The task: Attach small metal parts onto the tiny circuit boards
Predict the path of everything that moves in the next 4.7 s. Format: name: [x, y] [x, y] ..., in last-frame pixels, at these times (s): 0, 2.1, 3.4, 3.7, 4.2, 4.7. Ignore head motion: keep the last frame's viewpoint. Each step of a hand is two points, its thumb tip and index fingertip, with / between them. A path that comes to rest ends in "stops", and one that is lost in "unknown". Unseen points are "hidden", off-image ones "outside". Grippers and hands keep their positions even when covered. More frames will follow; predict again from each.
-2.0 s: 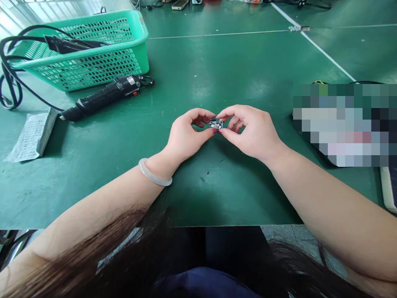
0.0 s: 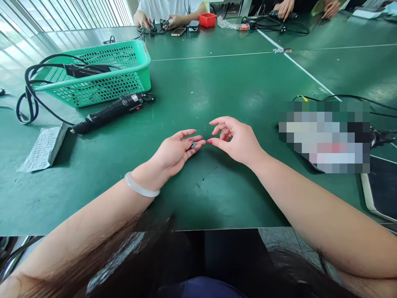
tiny circuit board: [193, 145] [108, 172] [203, 137] [197, 136] [205, 138] [208, 139]
small metal part: hidden hidden hidden [207, 141] [215, 137] [211, 138]
left hand: [192, 142]/[195, 132] [105, 168]/[108, 166] [198, 131]/[201, 128] [194, 133]/[201, 128] [202, 134]/[207, 131] [214, 147]/[217, 132]
right hand: [207, 141]/[209, 127] [211, 134]/[209, 125] [210, 149]/[206, 152] [217, 140]/[206, 146] [216, 137]/[215, 136] [205, 139]/[213, 140]

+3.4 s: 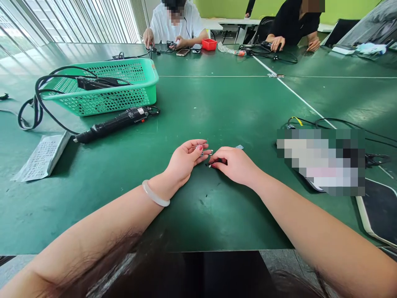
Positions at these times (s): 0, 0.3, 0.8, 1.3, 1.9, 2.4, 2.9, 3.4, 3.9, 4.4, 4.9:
small metal part: hidden [210, 155] [219, 154] [215, 154] [215, 153] [216, 151] hidden hidden hidden hidden hidden
left hand: [202, 146]/[205, 143] [198, 148]/[205, 144] [206, 149]/[212, 147] [218, 163]/[221, 148] [217, 159]/[221, 147] [216, 160]/[219, 145] [214, 158]/[221, 146] stops
right hand: [213, 163]/[208, 166] [220, 155]/[209, 161] [220, 153]/[219, 153] [210, 155]/[217, 156] [216, 152]/[214, 155] [218, 150]/[219, 157] [217, 154]/[220, 162] [218, 153]/[222, 162] [218, 152]/[221, 162] [219, 152]/[221, 162] [216, 152]/[218, 160]

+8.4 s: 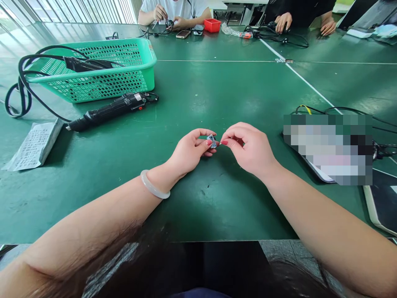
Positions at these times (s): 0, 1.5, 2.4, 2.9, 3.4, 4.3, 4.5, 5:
left hand: [211, 139]/[214, 136] [206, 134]/[210, 130] [209, 141]/[214, 138] [207, 141]/[213, 136] [205, 143]/[218, 141] [220, 148]/[215, 143] stops
right hand: [224, 139]/[221, 147] [220, 145]/[215, 145] [218, 147]/[216, 150] [224, 142]/[217, 149] [221, 144]/[213, 140] [223, 138]/[216, 125] [224, 137]/[220, 122] [222, 141]/[221, 147]

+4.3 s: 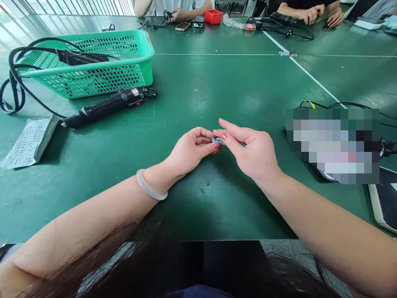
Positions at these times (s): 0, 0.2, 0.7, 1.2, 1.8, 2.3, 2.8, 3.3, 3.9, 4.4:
tiny circuit board: [218, 141] [218, 139] [216, 140] [216, 141] [209, 133] [213, 139] [221, 151] [215, 139] [205, 133] [211, 138]
small metal part: [218, 149] [218, 149] [218, 149] [218, 149] [219, 149] [222, 140] [224, 149] [224, 138] [213, 141] [214, 139]
left hand: [220, 145]/[215, 140] [219, 143]/[214, 138] [217, 145]/[216, 138] [217, 144]/[214, 138] [205, 133]/[205, 129] [209, 139]/[212, 135] [221, 150]/[223, 148] [211, 139]/[213, 135] [203, 134]/[202, 131] [213, 140]/[207, 137]
right hand: [224, 135]/[216, 121] [225, 133]/[221, 118] [222, 138]/[221, 144] [224, 136]/[219, 141] [220, 149]/[218, 150] [229, 135]/[224, 143] [232, 138]/[224, 154] [230, 134]/[222, 140] [214, 141]/[211, 144] [218, 137]/[212, 139]

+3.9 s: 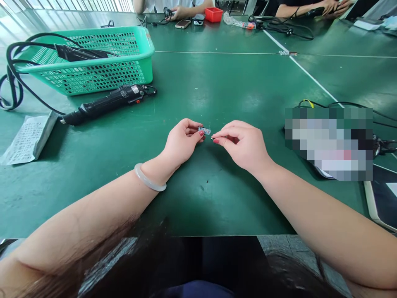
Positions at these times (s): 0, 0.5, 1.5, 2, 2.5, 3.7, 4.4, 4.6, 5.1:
tiny circuit board: [204, 131] [211, 135] [210, 134] [210, 133] [210, 134] [192, 127] [199, 128] [203, 130] [206, 130]
left hand: [203, 132]/[202, 129] [212, 137]/[206, 134] [210, 138]/[207, 135] [208, 134]/[210, 129] [206, 134]/[212, 128] [191, 126]/[195, 120] [195, 126]/[200, 121] [200, 128]/[204, 123] [205, 130]/[206, 125]
right hand: [214, 139]/[210, 141] [217, 134]/[212, 137] [218, 134]/[211, 134] [216, 136]/[212, 138] [215, 137]/[212, 137] [225, 136]/[219, 133] [204, 138]/[202, 141] [206, 139]/[204, 142] [213, 134]/[207, 131]

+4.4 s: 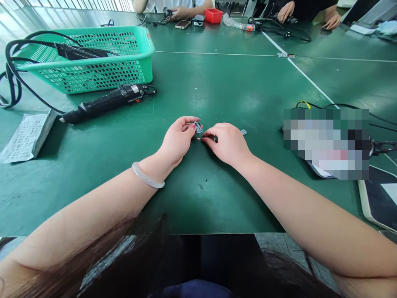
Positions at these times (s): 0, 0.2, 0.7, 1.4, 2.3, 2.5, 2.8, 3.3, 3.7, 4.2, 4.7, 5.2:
tiny circuit board: [198, 127] [202, 130] [205, 130] [209, 128] [205, 126] [207, 128] [208, 132] [212, 133] [211, 132] [192, 123] [195, 123] [215, 136]
left hand: [195, 126]/[200, 121] [200, 128]/[203, 123] [204, 129]/[205, 125] [216, 128]/[209, 124] [209, 131]/[208, 120] [208, 132]/[209, 122] [207, 135]/[210, 126] [216, 141]/[214, 132] [216, 138]/[213, 131] [196, 125]/[191, 120] [197, 126]/[193, 120] [216, 141]/[216, 133]
right hand: [203, 138]/[201, 140] [205, 139]/[203, 142] [212, 134]/[207, 131] [215, 130]/[208, 131] [219, 140]/[216, 140] [216, 139]/[214, 142] [219, 134]/[216, 140] [213, 132]/[218, 140] [215, 131]/[216, 141] [213, 135]/[208, 138] [206, 139]/[204, 144] [226, 129]/[222, 140]

